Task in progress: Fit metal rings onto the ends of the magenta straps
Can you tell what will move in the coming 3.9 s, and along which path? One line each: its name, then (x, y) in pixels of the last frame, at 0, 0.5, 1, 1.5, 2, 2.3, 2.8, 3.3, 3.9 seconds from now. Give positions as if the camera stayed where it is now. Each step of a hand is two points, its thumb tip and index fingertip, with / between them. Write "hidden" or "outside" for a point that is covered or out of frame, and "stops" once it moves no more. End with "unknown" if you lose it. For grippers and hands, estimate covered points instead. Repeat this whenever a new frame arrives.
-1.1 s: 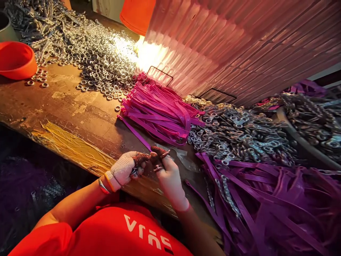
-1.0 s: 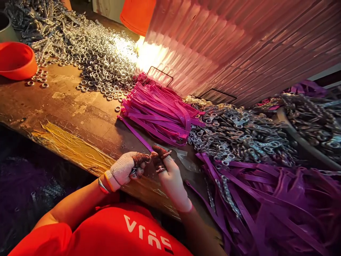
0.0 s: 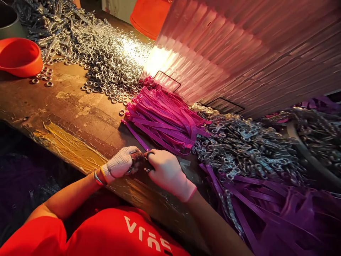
handful of metal rings: (134, 165) (120, 154) (123, 167) (127, 186) hidden hidden hidden hidden (145, 173)
magenta strap: (139, 139) (139, 139) (139, 139) (139, 139) (139, 139) (139, 139) (139, 139) (137, 169) (124, 165)
magenta strap: hidden hidden hidden hidden (157, 212) (156, 210) (165, 169) (166, 177) (142, 171)
metal snap hook: (184, 184) (184, 184) (184, 184) (184, 184) (184, 184) (184, 184) (181, 185) (179, 185) (177, 189)
metal snap hook: (145, 158) (145, 162) (145, 168) (144, 174) (146, 172) (147, 178) (170, 173) (174, 189) (174, 192)
left hand: (145, 153)/(139, 162) (127, 143)/(131, 141) (126, 151)/(128, 152) (142, 168)/(137, 177) (147, 175)/(137, 182) (149, 180)/(138, 186) (132, 145)/(132, 145) (128, 156)/(132, 155) (158, 163)/(163, 166)
right hand: (147, 166)/(147, 169) (138, 141)/(136, 142) (115, 155)/(111, 152) (152, 177)/(145, 174) (155, 179)/(147, 173) (151, 183)/(149, 183) (170, 179)/(168, 173) (180, 189)/(177, 182) (222, 153)/(219, 151)

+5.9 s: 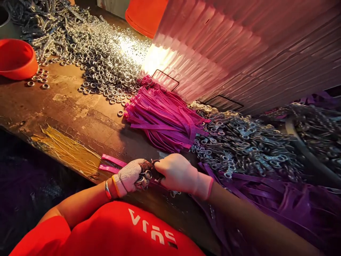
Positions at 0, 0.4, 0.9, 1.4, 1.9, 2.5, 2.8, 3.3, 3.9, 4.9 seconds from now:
handful of metal rings: (144, 178) (141, 166) (139, 167) (107, 121) (106, 153) (110, 151) (113, 153) (120, 163) (129, 176) (126, 166)
metal ring: hidden hidden hidden (128, 132) (124, 130) (109, 152) (127, 150) (147, 154) hidden hidden
metal snap hook: (153, 168) (154, 156) (156, 150) (156, 153) (142, 152) (117, 149) (137, 148) (142, 159) (140, 169) (144, 159)
left hand: (154, 165)/(150, 170) (150, 153)/(148, 158) (149, 150)/(145, 154) (106, 112)/(111, 111) (107, 140)/(111, 139) (113, 142)/(111, 143) (123, 151)/(121, 146) (137, 161)/(140, 155) (143, 163)/(136, 170) (136, 149)/(139, 143)
right hand: (158, 173)/(161, 174) (156, 160)/(156, 165) (156, 150)/(155, 155) (152, 153)/(148, 150) (129, 136)/(126, 134) (117, 153)/(110, 145) (131, 148)/(130, 139) (139, 156)/(135, 151) (143, 176)/(145, 174) (147, 165)/(140, 161)

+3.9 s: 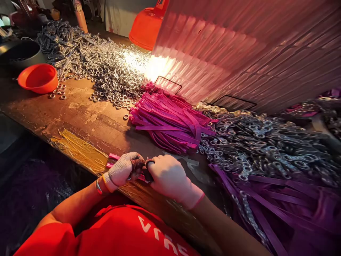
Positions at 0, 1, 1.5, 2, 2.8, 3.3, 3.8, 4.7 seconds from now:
handful of metal rings: (133, 171) (130, 161) (136, 183) hidden hidden (140, 169) (144, 178) (145, 174)
magenta strap: hidden (170, 152) (158, 189) (166, 188) (168, 186) (153, 164) stops
metal snap hook: (144, 165) (148, 157) (155, 173) (160, 179) (170, 184) (186, 188) (186, 188) hidden
left hand: (146, 159)/(140, 166) (139, 145)/(143, 141) (149, 165)/(150, 173) (161, 189)/(154, 189) (150, 179)/(152, 184) (151, 153)/(156, 161) (155, 173)/(159, 162) (150, 167)/(151, 168)
right hand: (148, 173)/(150, 172) (152, 163)/(145, 158) (160, 178)/(150, 173) (165, 187)/(161, 182) (173, 191)/(170, 187) (238, 167)/(233, 166) unknown

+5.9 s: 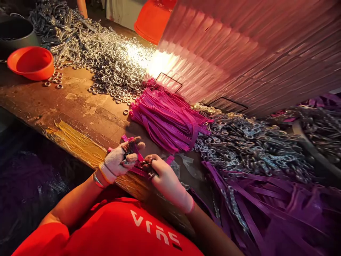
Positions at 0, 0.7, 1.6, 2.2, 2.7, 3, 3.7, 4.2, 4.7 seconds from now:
handful of metal rings: (128, 153) hidden hidden (152, 171) (146, 172) (144, 175) (139, 183) (133, 166) (127, 150)
magenta strap: (126, 155) (126, 155) (147, 165) (126, 157) stops
magenta strap: (121, 162) (121, 162) (141, 169) (118, 161) stops
magenta strap: (126, 139) (126, 139) (150, 160) (139, 154) stops
magenta strap: (143, 160) (155, 172) (149, 170) (158, 179) (158, 179) hidden hidden hidden hidden
metal snap hook: (147, 165) (159, 170) (176, 182) (178, 190) (178, 190) hidden hidden hidden hidden
metal snap hook: hidden hidden hidden hidden (211, 157) (160, 166) (156, 168) (156, 173) (143, 137)
left hand: (136, 142)/(140, 140) (162, 179)/(154, 183) (136, 155)/(138, 151) (164, 158)/(169, 164) (156, 165)/(153, 167) (161, 175)/(155, 162) (155, 169)/(148, 177) (157, 172)/(148, 177) (136, 139)/(135, 143)
right hand: (151, 166)/(145, 164) (165, 177)/(157, 168) (177, 186)/(179, 184) (210, 150)/(208, 155) (209, 157)/(204, 150) (158, 171)/(154, 163) (158, 173)/(155, 159) (161, 179)/(162, 185) (144, 140)/(142, 143)

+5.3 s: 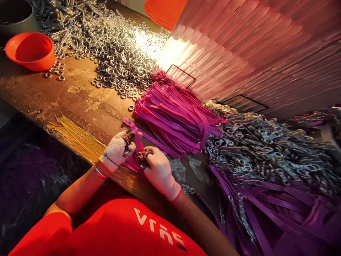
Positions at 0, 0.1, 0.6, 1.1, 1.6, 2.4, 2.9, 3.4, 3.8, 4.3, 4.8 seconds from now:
handful of metal rings: (128, 144) (125, 146) hidden hidden hidden (152, 171) (146, 182) (147, 181) (148, 176) (135, 162) (124, 150)
magenta strap: (139, 142) (138, 148) (148, 167) (153, 160) (153, 157) (141, 182) stops
metal snap hook: (142, 156) (142, 161) (150, 161) (154, 169) (158, 179) (172, 205) stops
metal snap hook: hidden hidden hidden hidden hidden hidden (226, 171) (169, 167) (169, 162) (161, 166) (156, 163)
left hand: (136, 134)/(138, 135) (135, 139)/(136, 137) (153, 167)/(143, 173) (154, 175)/(148, 182) (156, 185)/(156, 189) (163, 162)/(166, 159) (160, 166)/(161, 169) (165, 165)/(157, 174) (165, 161)/(161, 169) (164, 166)/(154, 172) (156, 161)/(152, 168)
right hand: (144, 159)/(140, 157) (147, 165)/(140, 161) (158, 172)/(155, 173) (163, 181)/(154, 169) (165, 184)/(164, 185) (239, 169)/(233, 169) (229, 175)/(217, 161) (166, 167)/(159, 151) (166, 159)/(164, 149) (168, 169)/(156, 158) (161, 169)/(165, 176)

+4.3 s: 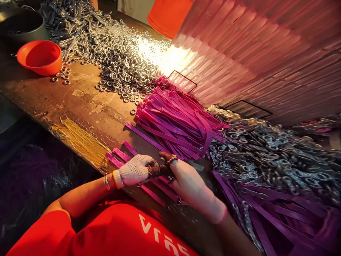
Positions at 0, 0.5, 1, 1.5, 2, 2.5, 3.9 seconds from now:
handful of metal rings: (137, 165) (126, 153) (116, 142) (128, 156) hidden hidden (162, 177)
magenta strap: (150, 140) (150, 140) (147, 142) (140, 155) (163, 177) (175, 173) (152, 181)
metal snap hook: (163, 169) (158, 167) (136, 142) (142, 164) (169, 173) (180, 183) (187, 205)
left hand: (165, 170)/(155, 176) (158, 165)/(153, 171) (115, 136)/(118, 134) (136, 142)/(140, 140) (166, 166)/(154, 177) (172, 188)/(169, 191) (175, 172)/(177, 168)
right hand: (169, 173)/(158, 162) (163, 173)/(166, 180) (143, 144)/(139, 143) (144, 164)/(139, 165) (175, 179)/(164, 171) (182, 191)/(175, 186) (242, 153)/(235, 156)

